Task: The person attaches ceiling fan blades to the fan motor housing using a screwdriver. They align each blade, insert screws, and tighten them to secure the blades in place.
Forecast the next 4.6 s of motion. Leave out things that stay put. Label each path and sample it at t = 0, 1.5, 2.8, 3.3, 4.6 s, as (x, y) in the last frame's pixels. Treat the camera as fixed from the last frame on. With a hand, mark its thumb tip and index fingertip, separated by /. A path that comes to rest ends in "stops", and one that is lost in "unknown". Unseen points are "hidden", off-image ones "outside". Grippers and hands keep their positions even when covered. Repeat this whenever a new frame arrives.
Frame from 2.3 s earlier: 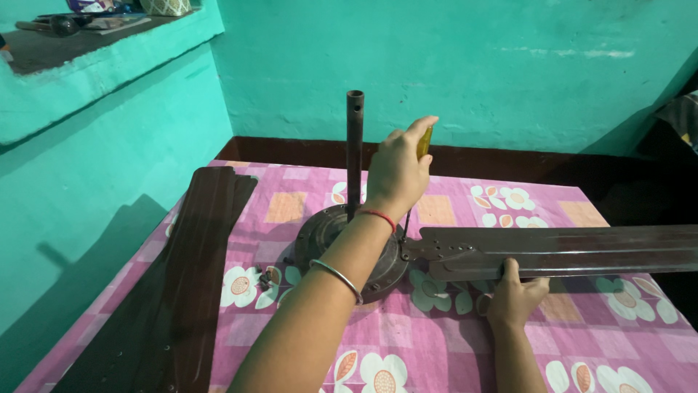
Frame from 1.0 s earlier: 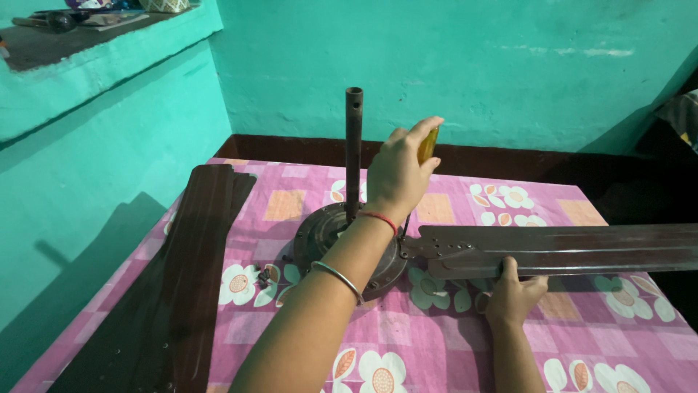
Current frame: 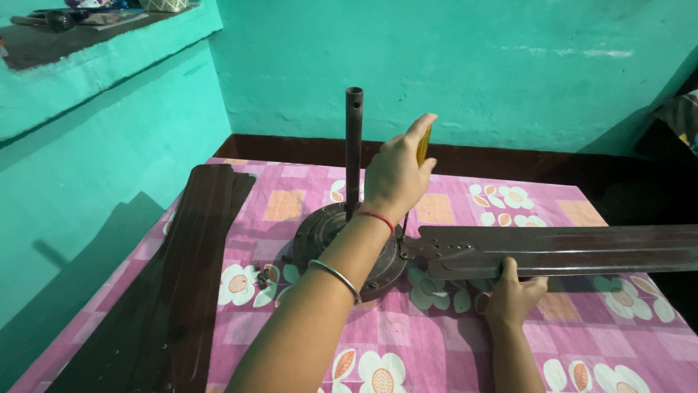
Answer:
left hand: (433, 164)/(432, 114) (434, 165)/(436, 120) (434, 160)/(441, 114) (440, 163)/(445, 117) (442, 164)/(447, 121)

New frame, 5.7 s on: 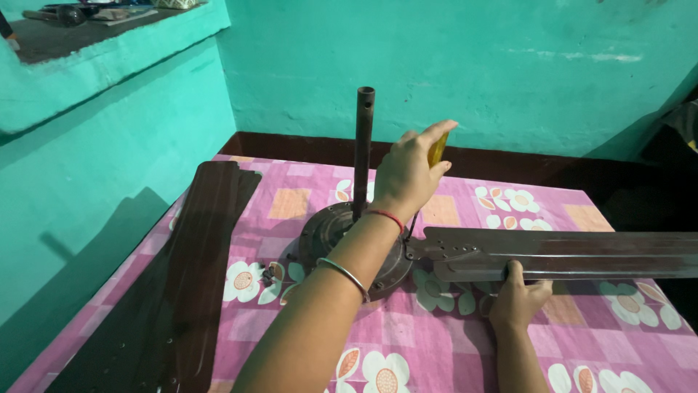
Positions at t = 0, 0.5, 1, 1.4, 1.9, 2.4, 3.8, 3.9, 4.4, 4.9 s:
left hand: (446, 166)/(452, 122) (444, 167)/(452, 124) (448, 164)/(456, 122) (449, 167)/(461, 121) (447, 165)/(456, 122) (453, 169)/(458, 127) (441, 166)/(444, 116) (441, 166)/(444, 116) (444, 169)/(449, 122) (436, 167)/(438, 118)

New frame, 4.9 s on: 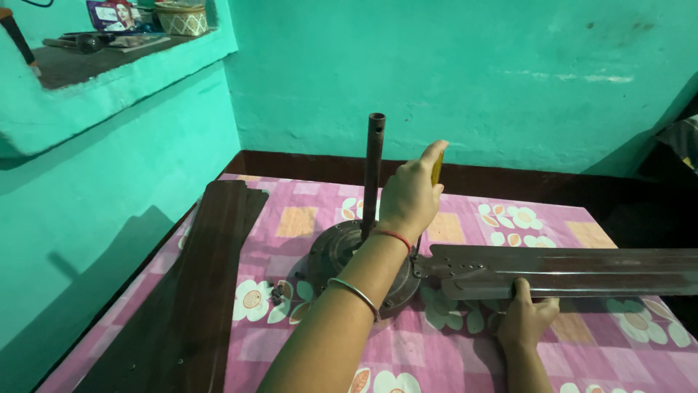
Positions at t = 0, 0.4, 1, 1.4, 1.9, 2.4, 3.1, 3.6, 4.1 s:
left hand: (442, 188)/(443, 140) (455, 190)/(459, 145) (450, 184)/(455, 142) (449, 184)/(453, 140) (450, 187)/(456, 143) (451, 187)/(456, 142) (452, 187)/(456, 141) (446, 191)/(455, 144) (445, 191)/(441, 143)

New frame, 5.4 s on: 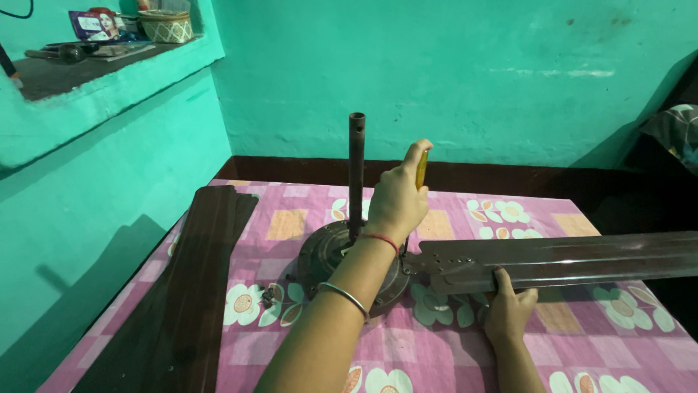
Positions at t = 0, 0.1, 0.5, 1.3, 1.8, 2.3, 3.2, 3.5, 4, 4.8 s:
yellow-handled screwdriver: (419, 187) (421, 187) (406, 188) (429, 191) (402, 203) (321, 242) (303, 314) stops
left hand: (426, 188)/(428, 141) (432, 192)/(428, 144) (416, 187)/(412, 145) (439, 193)/(447, 150) (414, 200)/(406, 154) (307, 215)/(274, 195) (280, 257)/(277, 259) (257, 256)/(257, 258) (256, 256)/(255, 256) (258, 253)/(260, 253)
right hand: (501, 269)/(512, 268) (498, 269)/(511, 269) (496, 270)/(508, 275) (497, 271)/(510, 269) (499, 269)/(510, 265) (491, 263)/(552, 261) (379, 303)/(375, 266) (353, 324)/(341, 288) (289, 313)/(268, 290) (274, 315)/(265, 278)

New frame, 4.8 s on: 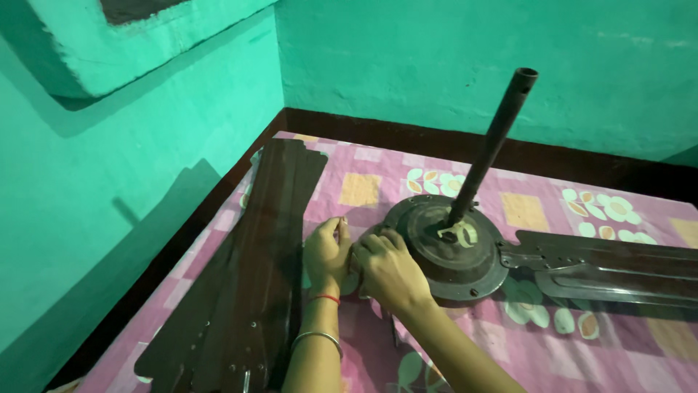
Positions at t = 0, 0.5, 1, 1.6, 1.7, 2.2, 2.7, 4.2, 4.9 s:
yellow-handled screwdriver: (393, 327) (393, 327) (393, 327) (393, 327) (393, 327) (393, 327) (393, 327) (416, 298) (385, 257)
dark brown fan blade: (637, 273) (637, 273) (637, 273) (637, 273) (664, 274) (657, 283) (669, 284) (681, 289) (681, 289)
left hand: (345, 219)/(344, 220) (370, 251)/(374, 238) (372, 242)/(372, 226) (501, 307)/(493, 261) (500, 306)/(498, 266) (502, 306)/(498, 271) (502, 304)/(499, 270) (389, 280)/(384, 225) (373, 245)/(364, 243)
right hand: (362, 287)/(356, 248) (476, 253)/(474, 247) (558, 251)/(553, 238) (666, 291)/(692, 313) (647, 282)/(648, 286) (573, 274)/(554, 277) (580, 272)/(559, 276) (511, 263)/(508, 248) (509, 265)/(505, 251)

